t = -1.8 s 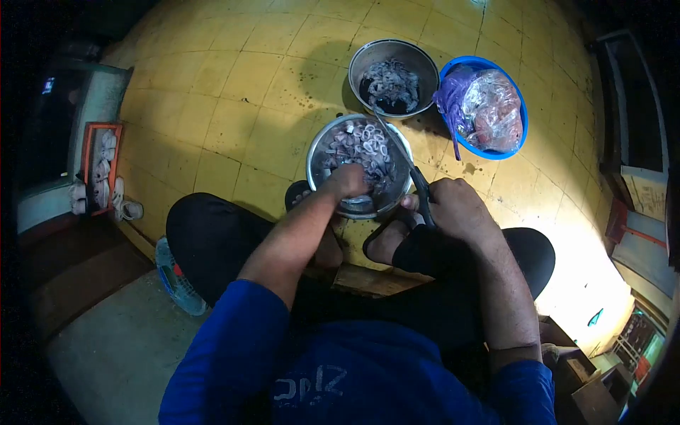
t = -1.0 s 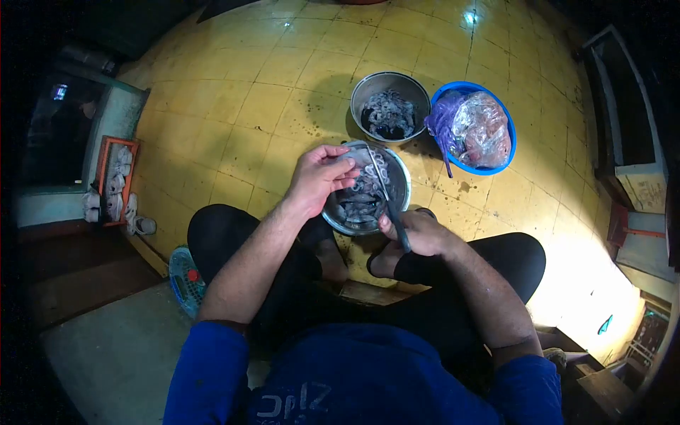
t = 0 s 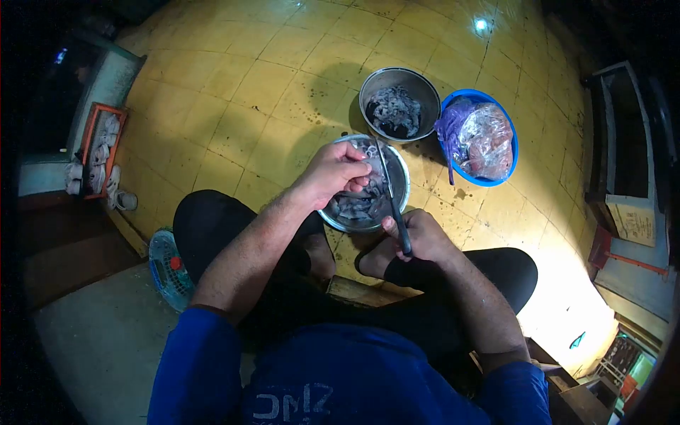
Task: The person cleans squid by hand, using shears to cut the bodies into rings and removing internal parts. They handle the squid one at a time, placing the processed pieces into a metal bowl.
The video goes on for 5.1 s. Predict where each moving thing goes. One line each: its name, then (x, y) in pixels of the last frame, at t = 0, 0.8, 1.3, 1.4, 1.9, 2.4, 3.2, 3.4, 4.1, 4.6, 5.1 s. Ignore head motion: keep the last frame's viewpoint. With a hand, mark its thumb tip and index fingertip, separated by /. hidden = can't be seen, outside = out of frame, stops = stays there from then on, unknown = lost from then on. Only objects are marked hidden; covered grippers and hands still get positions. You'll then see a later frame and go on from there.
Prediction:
left hand: (369, 163)/(364, 158) (374, 174)/(366, 169) (368, 158)/(363, 151) (372, 164)/(364, 156) (376, 177)/(368, 170) (365, 156)/(365, 149) (370, 177)/(364, 171) (370, 165)/(370, 160) (371, 159)/(360, 156) (370, 161)/(361, 157) (372, 175)/(365, 171)

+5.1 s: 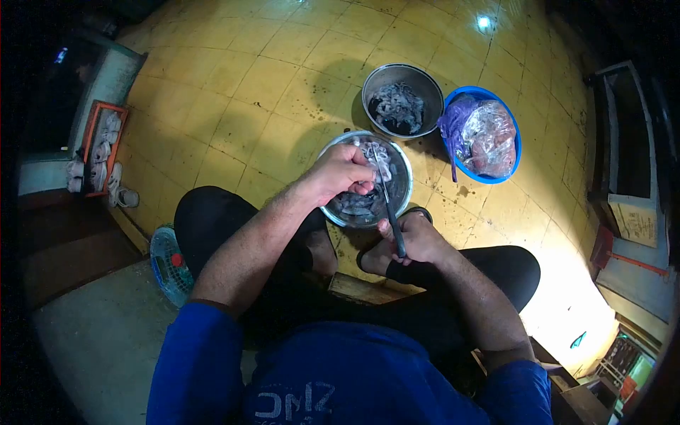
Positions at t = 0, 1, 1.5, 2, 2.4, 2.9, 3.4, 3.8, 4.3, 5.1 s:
black-handled shears: (388, 202) (389, 202) (388, 204) (404, 197) (419, 184) (416, 185) (416, 188) (389, 206) stops
pale squid body: hidden hidden hidden hidden hidden hidden (353, 163) (366, 160) (373, 160) (368, 171)
left hand: (375, 171)/(368, 167) (374, 157)/(367, 155) (372, 164)/(364, 163) (369, 178)/(367, 178) (370, 199)/(376, 194) (373, 197)/(374, 191) (357, 163)/(356, 164) (361, 160)/(360, 154) (370, 159)/(365, 154) (366, 164)/(362, 160)
right hand: (378, 219)/(401, 248) (380, 217)/(394, 238) (378, 221)/(402, 246) (396, 218)/(421, 232) (412, 210)/(442, 221) (408, 209)/(438, 217) (406, 209)/(430, 223) (382, 225)/(392, 237) (382, 215)/(395, 236) (380, 220)/(401, 245)

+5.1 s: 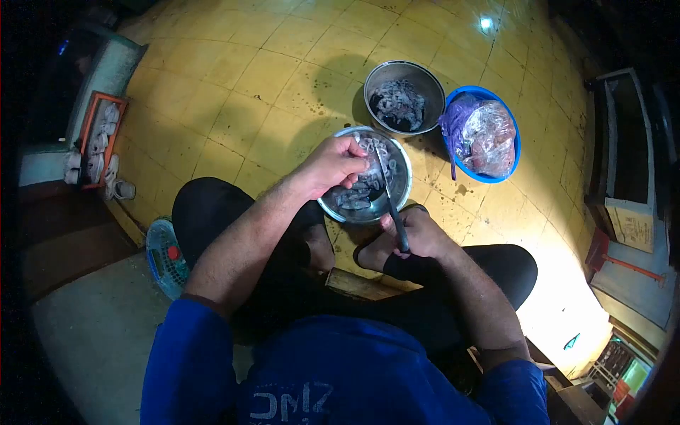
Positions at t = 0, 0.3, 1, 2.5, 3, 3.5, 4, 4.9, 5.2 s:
left hand: (368, 160)/(363, 155) (367, 165)/(363, 160) (369, 156)/(361, 151) (374, 168)/(367, 162) (369, 151)/(363, 148) (372, 154)/(364, 150) (375, 169)/(371, 168) (372, 159)/(363, 152) (372, 167)/(363, 162)

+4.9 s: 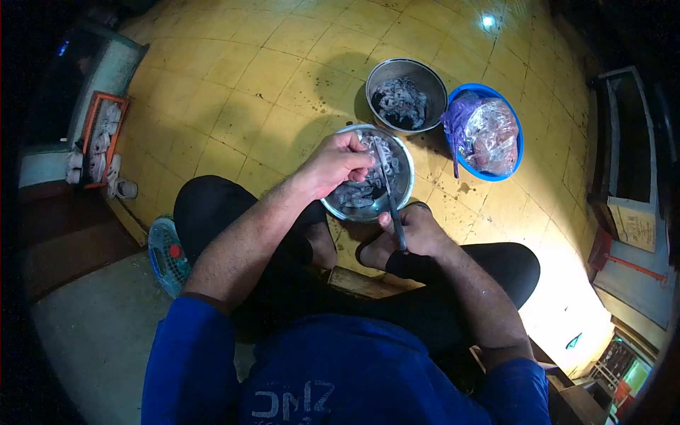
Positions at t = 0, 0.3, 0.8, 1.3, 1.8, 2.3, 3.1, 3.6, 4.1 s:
pale squid body: (373, 159) (373, 166) (378, 177) (374, 155) (372, 161) (377, 178) (374, 158) (373, 159) (377, 181)
left hand: (374, 156)/(365, 150) (374, 164)/(365, 159) (378, 175)/(375, 169) (371, 152)/(364, 146) (371, 160)/(363, 156) (374, 176)/(370, 173) (374, 156)/(368, 152) (372, 156)/(364, 152) (376, 176)/(373, 174)

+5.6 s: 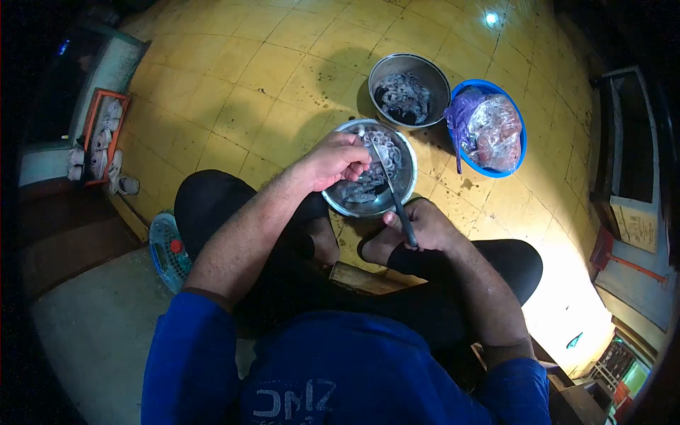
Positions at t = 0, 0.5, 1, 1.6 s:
black-handled shears: (393, 193) (387, 196) (431, 177) (423, 181)
pale squid body: (371, 155) (369, 170) hidden hidden
left hand: (370, 154)/(363, 155) (367, 169)/(364, 170) (358, 166)/(371, 158) (361, 201)/(360, 197)
right hand: (384, 212)/(409, 236) (381, 220)/(391, 227) (424, 203)/(450, 212) (419, 207)/(444, 210)

